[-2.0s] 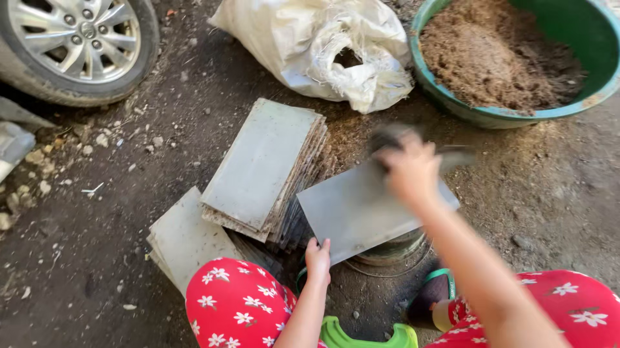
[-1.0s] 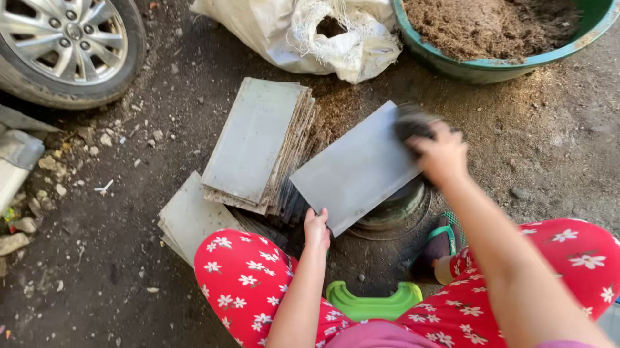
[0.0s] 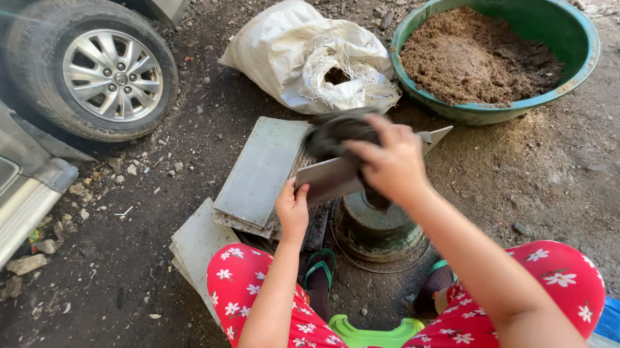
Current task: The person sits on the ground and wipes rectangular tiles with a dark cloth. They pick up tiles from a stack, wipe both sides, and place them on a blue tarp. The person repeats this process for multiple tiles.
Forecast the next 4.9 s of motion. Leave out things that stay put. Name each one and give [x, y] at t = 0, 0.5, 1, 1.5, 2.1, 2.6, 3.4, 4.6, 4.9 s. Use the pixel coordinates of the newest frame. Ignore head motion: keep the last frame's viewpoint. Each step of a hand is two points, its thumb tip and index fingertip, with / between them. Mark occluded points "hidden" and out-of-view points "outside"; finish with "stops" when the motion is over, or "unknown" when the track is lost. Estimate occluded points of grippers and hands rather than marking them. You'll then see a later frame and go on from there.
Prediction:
dark cloth: [344, 140] [421, 167] [465, 91] [432, 69] [449, 93] [407, 175] [514, 144] [329, 196] [479, 161]
grey rectangular tile: [354, 172] [355, 175] [373, 137] [366, 155] [369, 155] [358, 161] [384, 195] [397, 192] [390, 197]
left hand: [306, 184]/[304, 178] [292, 195]/[292, 190] [322, 196]/[311, 186] [292, 183]/[267, 183] [357, 108]/[352, 114] [336, 119]/[333, 123] [339, 228]/[345, 222] [341, 227]/[343, 221] [340, 226]/[340, 221]
right hand: [374, 166]/[355, 150] [428, 154]/[427, 127] [461, 93]/[458, 74] [402, 98]/[397, 88] [467, 73]/[459, 50] [414, 180]/[406, 165] [539, 141]/[555, 119] [340, 219]/[326, 212] [479, 170]/[482, 165]

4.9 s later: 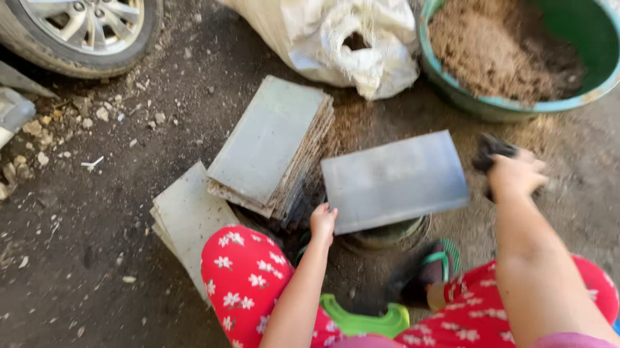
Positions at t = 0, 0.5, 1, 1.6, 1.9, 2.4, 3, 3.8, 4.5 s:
dark cloth: [492, 157] [347, 166] [505, 186] [509, 158] [498, 155] [364, 175] [494, 146] [478, 131] [478, 181]
grey rectangular tile: [394, 182] [389, 185] [371, 182] [367, 175] [388, 196] [395, 203] [384, 198] [377, 194] [357, 183]
left hand: [339, 205]/[338, 200] [338, 213]/[336, 207] [380, 252]/[381, 254] [342, 199]/[338, 202] [394, 241]/[391, 239] [325, 186]/[323, 186] [321, 211]/[321, 211] [324, 215]/[324, 211] [306, 202]/[305, 197]
right hand: [491, 166]/[494, 162] [354, 189]/[344, 183] [527, 157]/[516, 141] [529, 157]/[521, 137] [518, 157]/[510, 136] [349, 207]/[333, 192] [474, 157]/[464, 139] [487, 150]/[476, 126] [479, 185]/[478, 165]

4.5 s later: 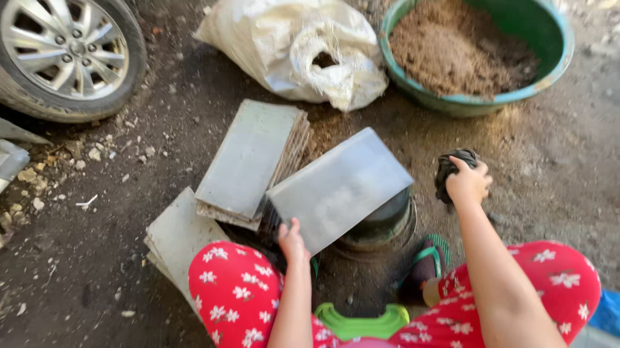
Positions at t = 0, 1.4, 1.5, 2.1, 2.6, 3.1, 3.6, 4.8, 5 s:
dark cloth: [453, 172] [379, 186] [379, 186] [379, 186] [374, 173] [378, 176] [371, 172] [365, 170] [370, 171]
grey rectangular tile: [341, 189] outside outside [552, 327] stops
grey rectangular tile: [248, 159] [248, 159] [248, 159] [248, 159] [256, 155] [258, 160] [265, 165] [212, 126] [225, 134]
left hand: [295, 213]/[293, 209] [214, 166]/[206, 164] [217, 175]/[210, 174] [225, 183]/[210, 187] [219, 192]/[212, 194] [208, 199]/[208, 198] [227, 177]/[195, 183] [188, 170]/[178, 169] [194, 176]/[189, 173]
right hand: [455, 175]/[451, 156] outside outside [591, 191]/[613, 179] [369, 191]/[375, 163] [372, 194]/[377, 168] [365, 191]/[370, 165] [355, 198]/[360, 165] [375, 180]/[378, 153]

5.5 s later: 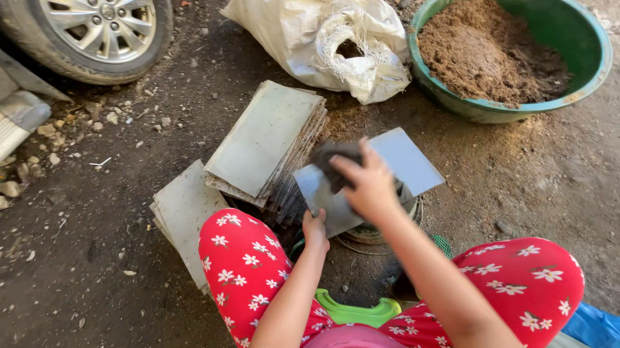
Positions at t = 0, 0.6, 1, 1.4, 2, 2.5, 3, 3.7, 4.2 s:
dark cloth: [339, 164] [470, 112] [309, 182] [468, 127] [514, 122] [556, 124] [343, 160] [457, 108] [441, 164]
grey rectangular tile: [373, 180] [373, 191] [377, 192] [373, 188] [386, 191] [372, 197] [376, 193] [368, 195] [363, 195]
left hand: [323, 208]/[322, 202] [328, 221]/[326, 217] [323, 224]/[322, 220] [347, 238]/[343, 238] [390, 176]/[401, 156] [371, 139]/[358, 137] [305, 198]/[304, 203] stops
right hand: [348, 193]/[337, 162] [457, 133]/[456, 112] [329, 194]/[316, 186] [467, 135]/[467, 117] [533, 132]/[538, 111] [579, 138]/[592, 112] [349, 183]/[334, 169] [461, 129]/[455, 111] [457, 193]/[455, 176]

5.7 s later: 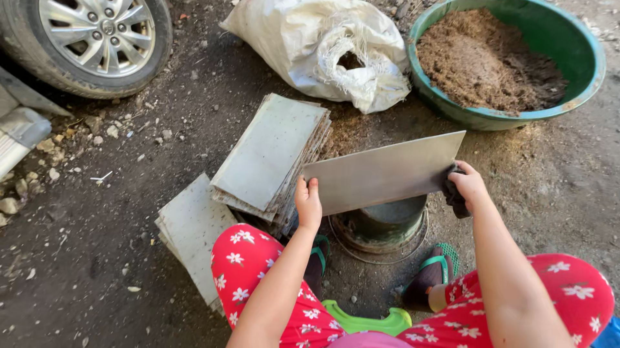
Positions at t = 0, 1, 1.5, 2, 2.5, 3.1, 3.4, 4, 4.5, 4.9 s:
dark cloth: [453, 189] [503, 71] [525, 95] [433, 193] [495, 166] [502, 145] [349, 130] [314, 127] [310, 43] [278, 54]
grey rectangular tile: [381, 174] [430, 137] [437, 134] [440, 146] [413, 178] [381, 195] [367, 200] stops
left hand: [315, 179]/[315, 176] [388, 137]/[403, 99] [423, 93]/[427, 73] [414, 101]/[408, 101] [359, 186]/[367, 181] [340, 222]/[352, 202] [316, 127]/[331, 123] [275, 111]/[274, 103] [248, 120]/[218, 110] [297, 113]/[248, 90]
right hand: [447, 175]/[446, 161] [478, 87]/[468, 77] [550, 97]/[545, 75] [435, 184]/[443, 173] [516, 162]/[529, 151] [523, 147]/[539, 129] [383, 137]/[377, 108] [347, 101]/[348, 97] outside outside/[302, 6]

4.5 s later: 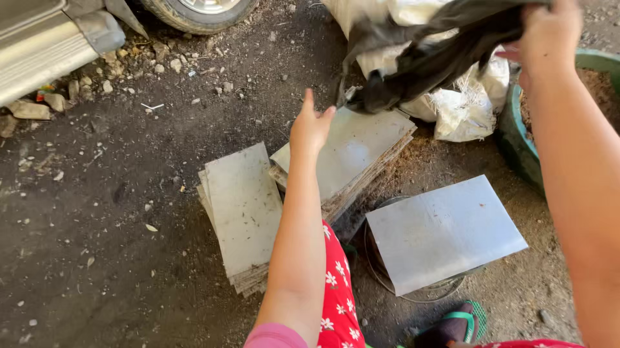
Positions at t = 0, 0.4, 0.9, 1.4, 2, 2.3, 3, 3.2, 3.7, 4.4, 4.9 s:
dark cloth: [441, 50] [421, 54] [416, 143] [467, 199] [408, 229] [572, 202] [511, 200] [487, 214] [476, 226] [534, 208] [436, 220]
grey rectangular tile: [445, 234] [445, 234] [445, 234] [445, 234] [439, 234] [435, 238] [498, 229] [497, 235] [510, 243] [453, 251] [454, 249]
left hand: [337, 107]/[308, 84] [395, 120]/[351, 76] [392, 122]/[402, 115] [379, 196]/[357, 179] [374, 270]/[371, 259] [373, 271]/[369, 262] [358, 243]/[353, 233] [381, 214]/[373, 200] [431, 172]/[421, 162] [375, 229]/[366, 224] [378, 243]/[375, 237]
right hand: [523, 7]/[522, 6] [506, 2]/[481, 10] [459, 150]/[420, 144] [506, 186]/[508, 182] [400, 255]/[403, 230] [557, 200]/[590, 174] [483, 202]/[498, 188] [470, 212]/[487, 200] [433, 241]/[438, 221] [542, 214]/[543, 185] [410, 224]/[437, 194]

